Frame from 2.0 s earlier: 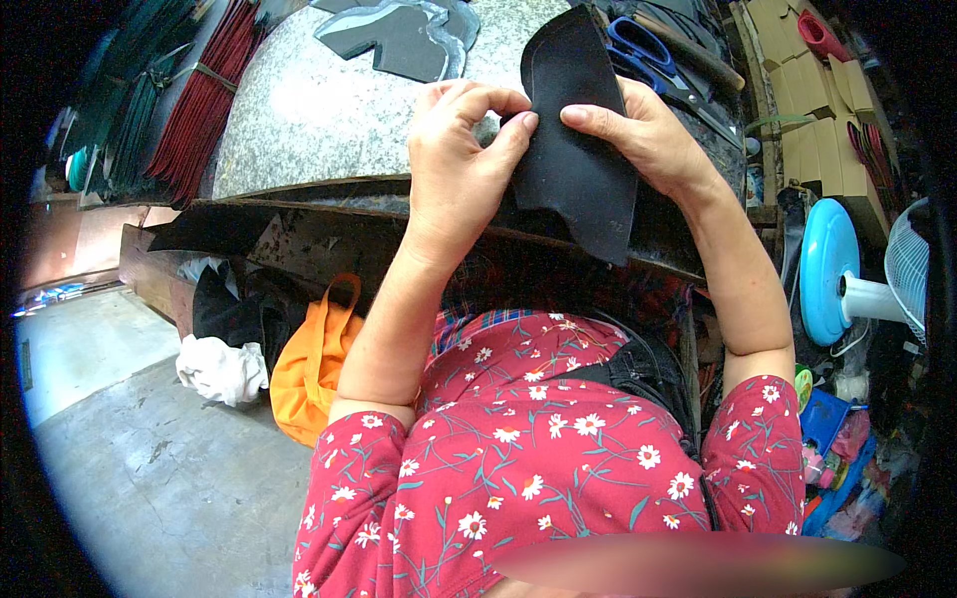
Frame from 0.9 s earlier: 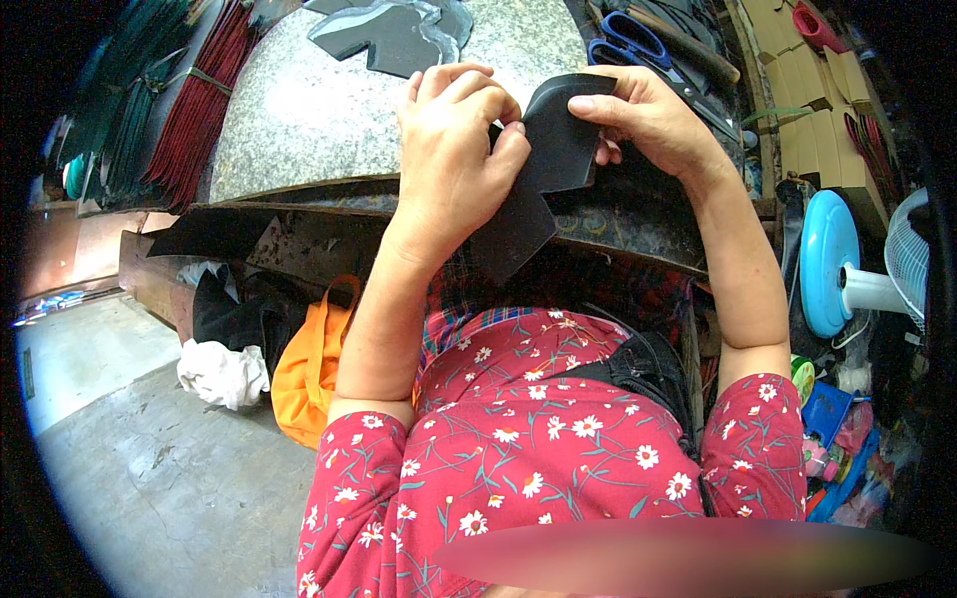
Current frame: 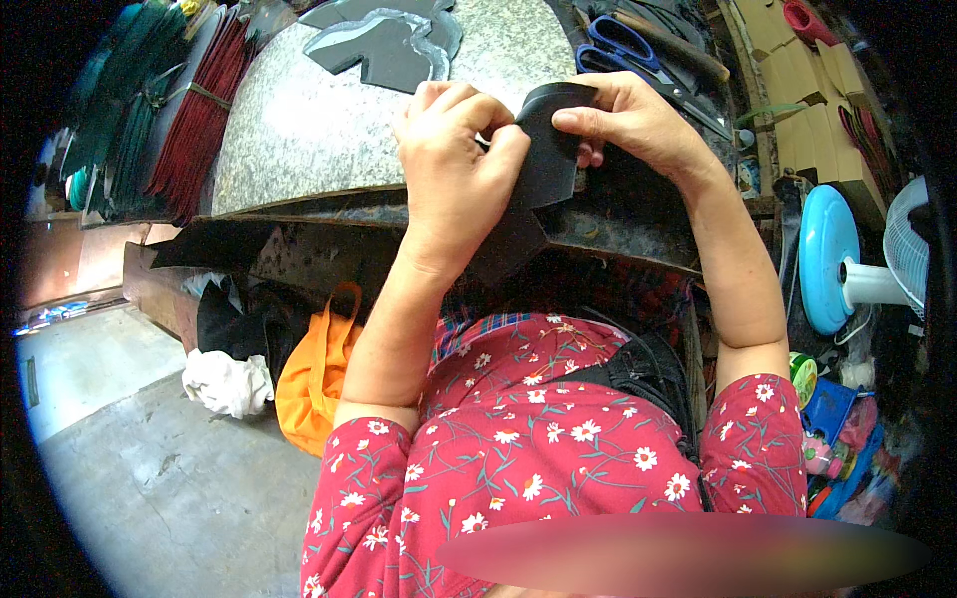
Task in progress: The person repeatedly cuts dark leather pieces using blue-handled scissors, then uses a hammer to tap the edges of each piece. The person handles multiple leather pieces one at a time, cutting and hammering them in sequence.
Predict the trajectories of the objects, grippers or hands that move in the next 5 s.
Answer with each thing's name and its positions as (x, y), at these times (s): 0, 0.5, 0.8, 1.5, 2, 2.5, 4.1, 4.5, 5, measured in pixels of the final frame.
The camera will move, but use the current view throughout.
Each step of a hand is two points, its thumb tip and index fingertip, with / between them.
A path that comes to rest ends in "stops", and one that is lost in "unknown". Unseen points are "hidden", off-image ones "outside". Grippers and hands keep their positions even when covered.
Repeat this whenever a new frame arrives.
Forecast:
dark leather piece: (535, 172) (563, 75) (558, 115) (567, 142) (581, 146) (553, 155) (517, 150) stops
blue-handled scissors: (652, 75) (643, 70) (640, 68) (771, 49) (676, 88) (671, 176) (623, 208) (645, 183) (640, 177)
left hand: (509, 128)/(503, 127) (496, 92)/(515, 66) (507, 149)/(478, 79) (514, 139)/(489, 107) (505, 135)/(494, 112) (509, 142)/(508, 124) (498, 137)/(485, 128) (504, 143)/(488, 136) (500, 145)/(483, 136)
right hand: (554, 124)/(535, 116) (606, 90)/(581, 49) (666, 94)/(660, 74) (737, 59)/(743, 65) (562, 78)/(575, 72) (579, 133)/(575, 130) (548, 150)/(540, 148) (552, 138)/(547, 135) (547, 143)/(542, 138)

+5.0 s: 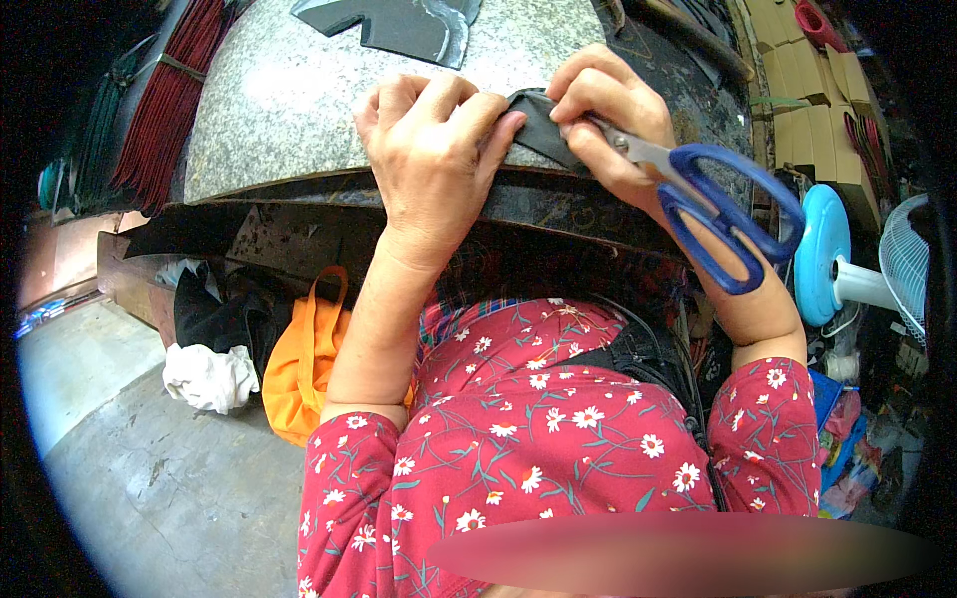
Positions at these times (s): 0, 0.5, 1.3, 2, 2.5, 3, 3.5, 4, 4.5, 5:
dark leather piece: (541, 130) (533, 129) (526, 130) (599, 125) (558, 86) (542, 201) (555, 151) (565, 161) (567, 164) (572, 130)
blue-handled scissors: (670, 169) (656, 173) (656, 165) (745, 46) (670, 69) (709, 84) stops
left hand: (516, 120)/(499, 109) (510, 121)/(495, 116) (495, 122)/(489, 121) (488, 116)/(482, 112) (414, 76)/(415, 66) (509, 39)/(504, 20) (527, 79)/(524, 52) (549, 62)/(542, 56) (565, 60)/(548, 50) (547, 61)/(538, 37)
right hand: (570, 122)/(568, 117) (562, 129)/(559, 125) (560, 137)/(554, 129) (640, 51)/(627, 41) (687, 89)/(700, 80) (561, 99)/(518, 124) (577, 77)/(552, 72) (566, 91)/(547, 78) (567, 90)/(551, 77) (602, 41)/(572, 48)

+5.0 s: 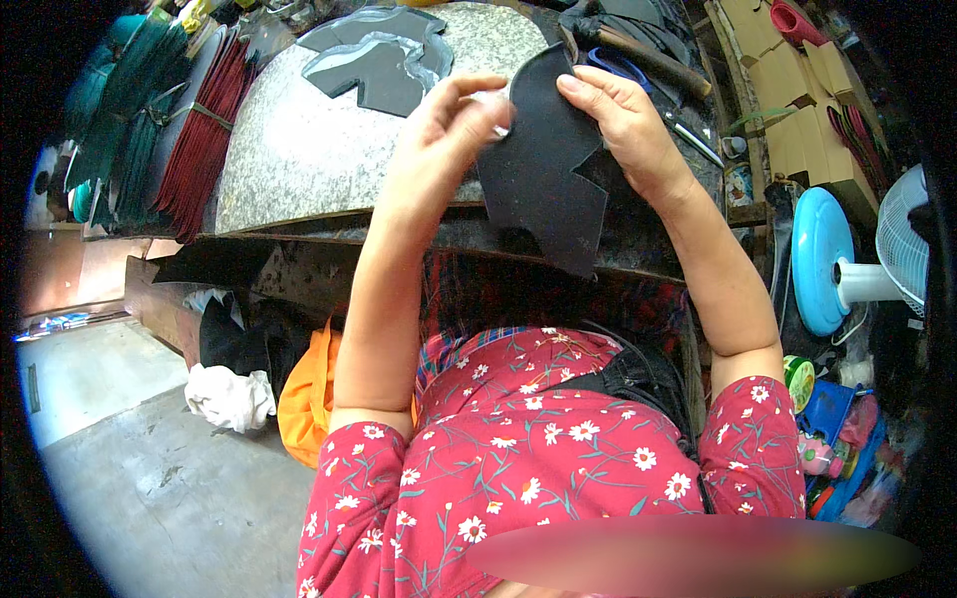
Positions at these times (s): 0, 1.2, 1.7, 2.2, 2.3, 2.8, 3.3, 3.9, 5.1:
dark leather piece: (541, 167) (527, 180) (534, 180) (509, 153) (510, 133) (472, 156) (462, 164) (461, 162) (418, 172)
wooden-handled hammer: (637, 51) (637, 51) (637, 51) (637, 51) (637, 51) (612, 38) (539, 81) (559, 87) (578, 143)
left hand: (505, 109)/(502, 87) (512, 138)/(513, 131) (516, 133)/(520, 126) (474, 119)/(474, 98) (485, 153)/(460, 113) (438, 161)/(415, 119) (440, 158)/(411, 135) (434, 147)/(411, 131) (389, 152)/(371, 136)
right hand: (558, 82)/(536, 92) (561, 108)/(551, 98) (554, 104)/(546, 103) (560, 76)/(545, 74) (573, 56)/(555, 54) (615, 48)/(622, 24) (555, 93)/(532, 67) (589, 92)/(568, 56) (607, 148)/(589, 112)

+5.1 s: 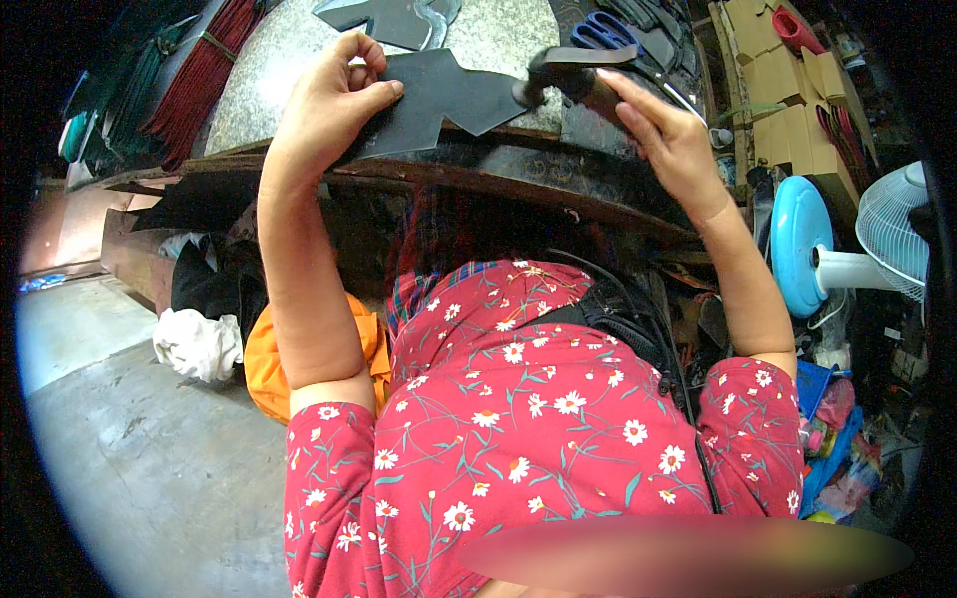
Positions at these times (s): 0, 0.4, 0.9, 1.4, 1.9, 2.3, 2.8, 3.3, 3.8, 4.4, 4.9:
dark leather piece: (434, 94) (433, 94) (453, 99) (492, 93) (506, 71) stops
wooden-handled hammer: (598, 93) (614, 78) (606, 37) (564, 43) (575, 0) (518, 3) (455, 70) (509, 39) (518, 38) outside (521, 19)
left hand: (399, 86)/(383, 69) (398, 94)/(382, 78) (420, 95)/(403, 81) (466, 85)/(450, 58) (420, 119)/(381, 70) (443, 113)/(351, 49) (425, 108)/(326, 60) (407, 91)/(365, 59) (412, 90)/(368, 57) (409, 94)/(383, 70) (406, 99)/(384, 75)
right hand: (624, 107)/(609, 71) (637, 91)/(625, 59) (624, 61)/(607, 23) (587, 55)/(573, 25) (611, 11)/outside (544, 33)/(522, 2) (483, 74)/(460, 50) (540, 50)/(521, 23) (537, 41)/(518, 14) (579, 2)/outside (547, 18)/outside

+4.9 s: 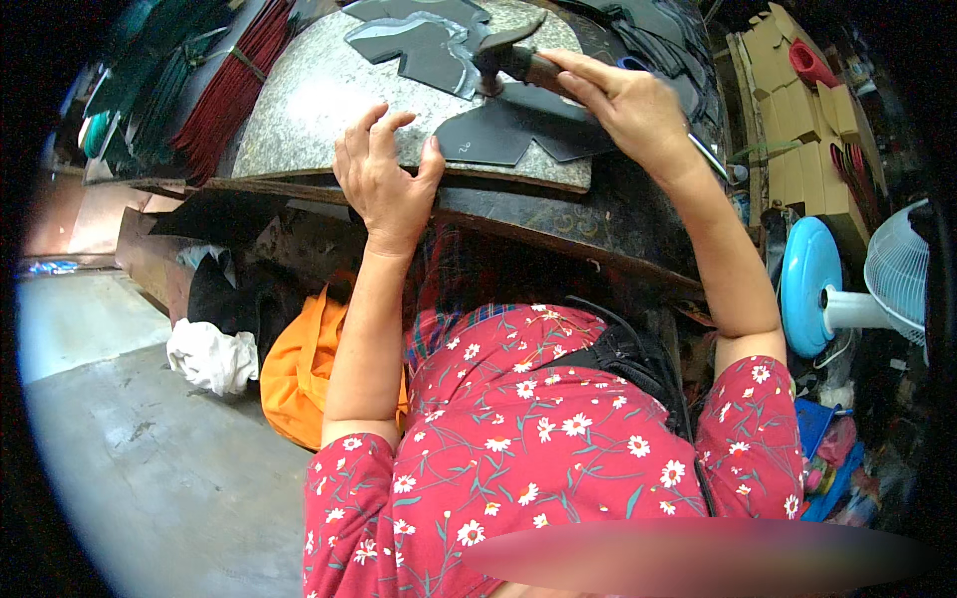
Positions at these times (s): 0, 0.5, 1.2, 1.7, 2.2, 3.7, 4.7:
dark leather piece: (526, 120) (526, 120) (489, 148) outside hidden hidden hidden
wooden-handled hammer: (541, 72) (567, 39) (627, 79) stops
dark leather piece: (417, 49) (417, 49) (417, 49) (417, 49) (417, 49) (390, 187) (562, 162)
left hand: (429, 142)/(410, 118) (420, 147)/(407, 126) (395, 197)/(375, 132) (413, 164)/(392, 132) (418, 159)/(399, 133) (363, 201)/(350, 172) (456, 171)/(457, 114)
right hand: (565, 71)/(551, 46) (575, 53)/(562, 31) (520, 179)/(504, 166) (669, 3)/(661, 10) (527, 58)/(528, 39) (489, 45)/(474, 21) (546, 124)/(544, 131)

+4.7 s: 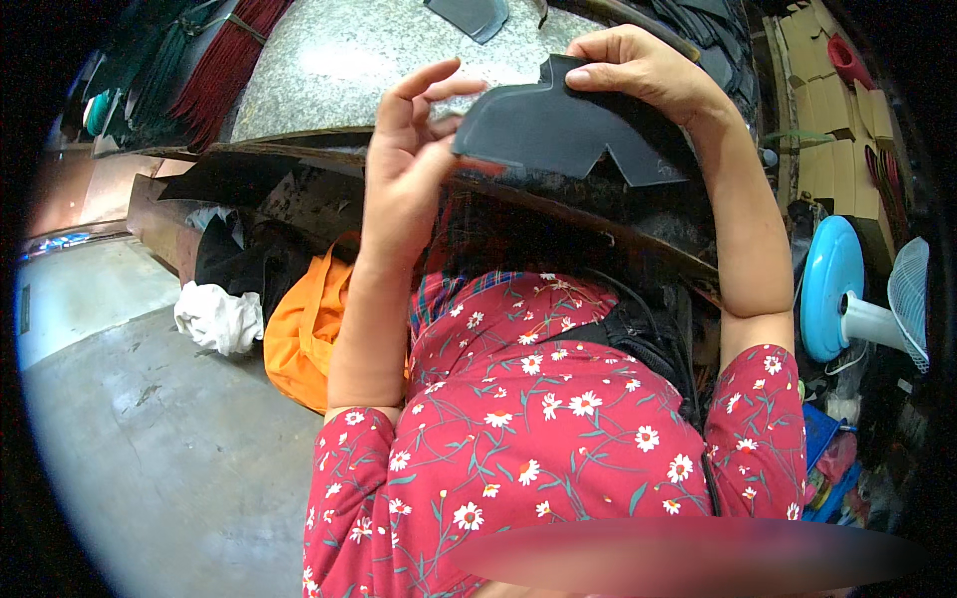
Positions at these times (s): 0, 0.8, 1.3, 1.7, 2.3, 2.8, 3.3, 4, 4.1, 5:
blue-handled scissors: (707, 95) (707, 95) (707, 95) (707, 95) (694, 94) (701, 140) (750, 100) (709, 157) (705, 156) (690, 160)
dark leather piece: (583, 124) (528, 188) (530, 187) (530, 189) (536, 169) (597, 139) (525, 172) (542, 183) stops
left hand: (462, 130)/(464, 68) (541, 101)/(543, 66) (547, 113)/(549, 100) (547, 132)/(528, 84) (543, 151)/(528, 104) (562, 158)/(582, 138) (556, 123)/(546, 85) (567, 128)/(563, 90) stops
right hand: (567, 82)/(565, 90) (584, 96)/(572, 74) (600, 110)/(578, 91) (596, 112)/(579, 97) (732, 131)/(731, 117) (732, 186)/(724, 178) (710, 121)/(717, 107) (627, 118)/(639, 116) (623, 118)/(634, 116) (615, 117)/(625, 116)

